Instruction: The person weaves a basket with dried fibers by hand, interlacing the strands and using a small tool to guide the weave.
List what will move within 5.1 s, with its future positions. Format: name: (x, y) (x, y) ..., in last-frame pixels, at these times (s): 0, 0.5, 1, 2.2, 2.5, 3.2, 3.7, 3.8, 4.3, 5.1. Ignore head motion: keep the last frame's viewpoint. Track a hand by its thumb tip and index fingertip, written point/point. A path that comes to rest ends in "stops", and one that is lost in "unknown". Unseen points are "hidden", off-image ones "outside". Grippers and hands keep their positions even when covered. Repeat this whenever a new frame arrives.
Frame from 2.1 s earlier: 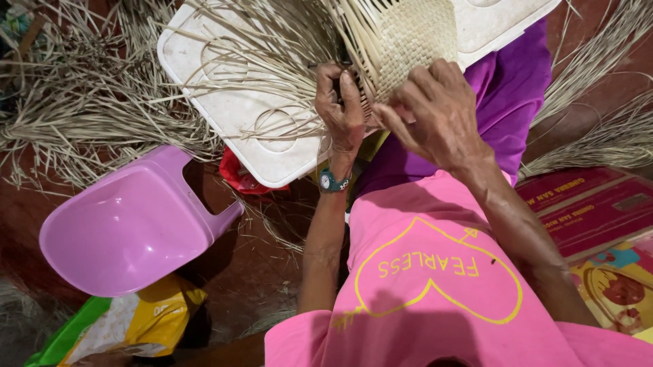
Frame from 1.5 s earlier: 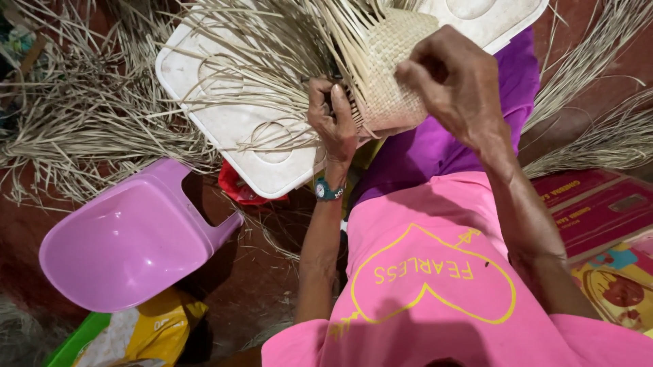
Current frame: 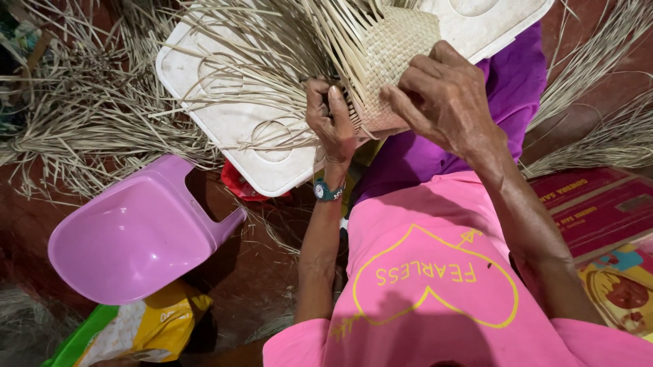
right hand: (386, 86)/(410, 101) (383, 78)/(404, 96) (373, 62)/(407, 96) (385, 90)/(406, 118) (379, 91)/(410, 121) (381, 85)/(407, 115) (390, 98)/(402, 111) (390, 97)/(402, 110) (391, 97)/(405, 115) (389, 89)/(409, 108)

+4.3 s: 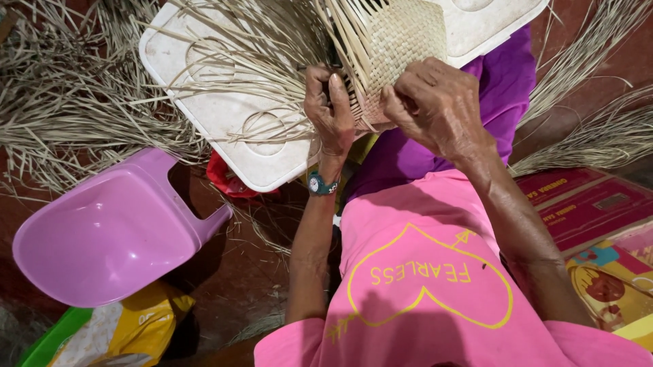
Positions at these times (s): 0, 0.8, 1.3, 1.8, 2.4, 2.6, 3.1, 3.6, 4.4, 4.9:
right hand: (393, 87)/(405, 106) (392, 78)/(409, 99) (391, 96)/(410, 118) (387, 92)/(412, 119) (382, 82)/(400, 115) (391, 96)/(404, 114) (385, 97)/(408, 126) (381, 92)/(407, 124) (384, 100)/(410, 131) (381, 100)/(403, 133)

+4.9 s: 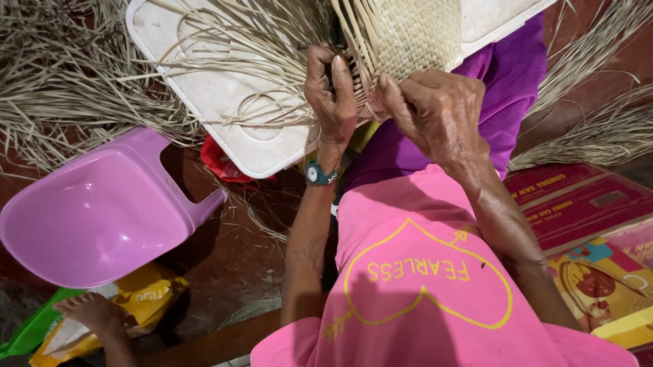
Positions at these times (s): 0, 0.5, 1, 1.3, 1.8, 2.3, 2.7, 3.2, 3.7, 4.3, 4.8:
partly woven straw basket: (407, 36) (408, 33) (409, 36) (407, 35) (407, 39) (408, 40) (410, 37) (407, 18) (409, 14) (390, 29) (374, 18)
left hand: (338, 61)/(342, 71) (340, 59)/(343, 71) (340, 60)/(344, 70) (338, 59)/(343, 70) (339, 60)/(344, 70) (341, 58)/(345, 68) (344, 56)/(344, 72) (346, 45)/(348, 61) (347, 38)/(349, 54) (318, 53)/(322, 69) (308, 52)/(313, 65)
right hand: (386, 82)/(407, 119) (388, 87)/(413, 119) (385, 93)/(407, 119) (380, 91)/(405, 121) (373, 94)/(403, 120) (373, 93)/(401, 121) (430, 98)/(489, 32) (380, 89)/outside outside (370, 118)/(407, 62) outside

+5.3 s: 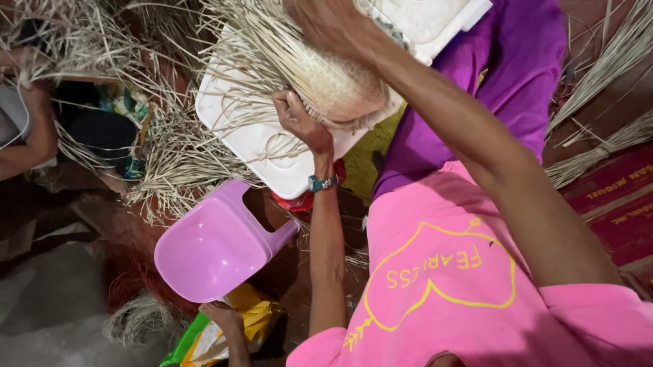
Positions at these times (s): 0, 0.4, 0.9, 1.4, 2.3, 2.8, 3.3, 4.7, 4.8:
partly woven straw basket: (332, 73) (318, 49) (342, 58) (333, 60) (340, 64) (338, 71) (338, 71) (342, 61) (340, 59)
left hand: (289, 98)/(298, 106) (295, 102)/(277, 91) (303, 103)/(302, 93) (287, 87)/(274, 74) (283, 99)/(281, 87) (285, 97)/(299, 100) (290, 103)/(287, 102) (299, 65)/(279, 48) (294, 52)/(279, 45)

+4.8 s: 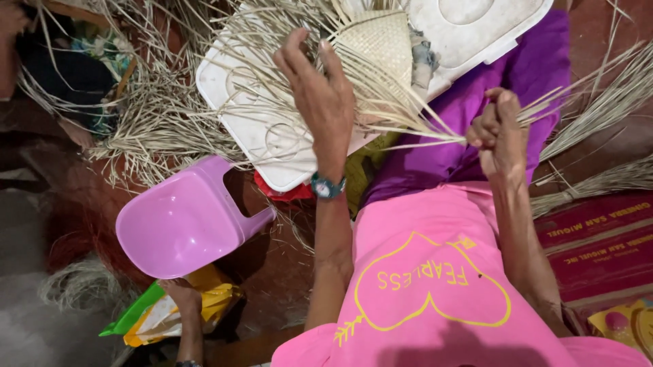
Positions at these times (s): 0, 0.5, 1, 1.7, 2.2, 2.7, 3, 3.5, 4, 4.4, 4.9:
partly woven straw basket: (369, 63) (370, 62) (359, 62) (359, 59) (355, 59) (354, 58) (356, 59) (364, 68) (350, 72) (358, 65) (369, 48)
left hand: (326, 46)/(309, 34) (324, 42)/(316, 55) (309, 41)/(314, 47) (309, 43)/(312, 24) (309, 44)/(310, 25) (312, 42)/(321, 22) (312, 44)/(326, 25) (350, 51)/(333, 26) (301, 117)/(267, 21) (315, 101)/(311, 36) (308, 64)/(316, 69)
right hand: (507, 97)/(487, 97) (520, 106)/(576, 83) (340, 61)/(335, 16) (342, 63)/(336, 44) (306, 18)/(313, 10) (337, 35)/(335, 34) (378, 76)/(371, 57) (528, 76)/(504, 61) (354, 130)/(410, 74) (341, 149)/(369, 112) (349, 140)/(372, 129)

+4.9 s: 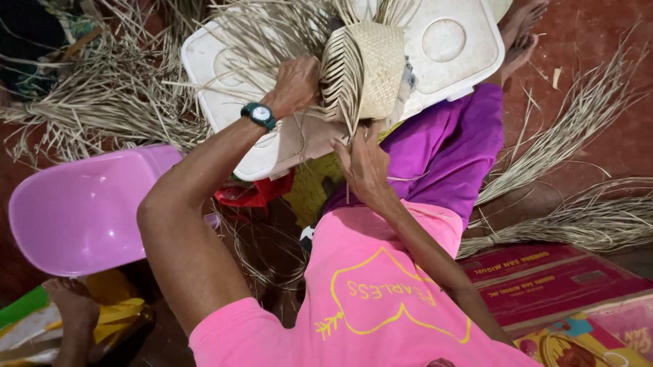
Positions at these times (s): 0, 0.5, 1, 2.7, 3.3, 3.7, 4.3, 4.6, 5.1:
partly woven straw basket: (363, 71) (364, 76) (365, 76) (350, 73) (363, 103) (360, 102) (368, 101) (366, 102) (362, 100)
left hand: (303, 75)/(310, 80) (312, 124)/(303, 29) (301, 90)/(319, 46) (132, 271)/(133, 283) (309, 101)/(315, 104) (310, 100)/(311, 102) (334, 114)/(335, 109) (274, 105)/(288, 86) (44, 281)/(57, 273)
right hand: (334, 141)/(354, 138) (334, 147)/(353, 144) (335, 148)/(355, 146) (355, 38)/(344, 11) (350, 40)/(339, 33) (396, 22)/(397, 12) (417, 60)/(376, 63) (416, 84)/(402, 63) (389, 114)/(381, 96)

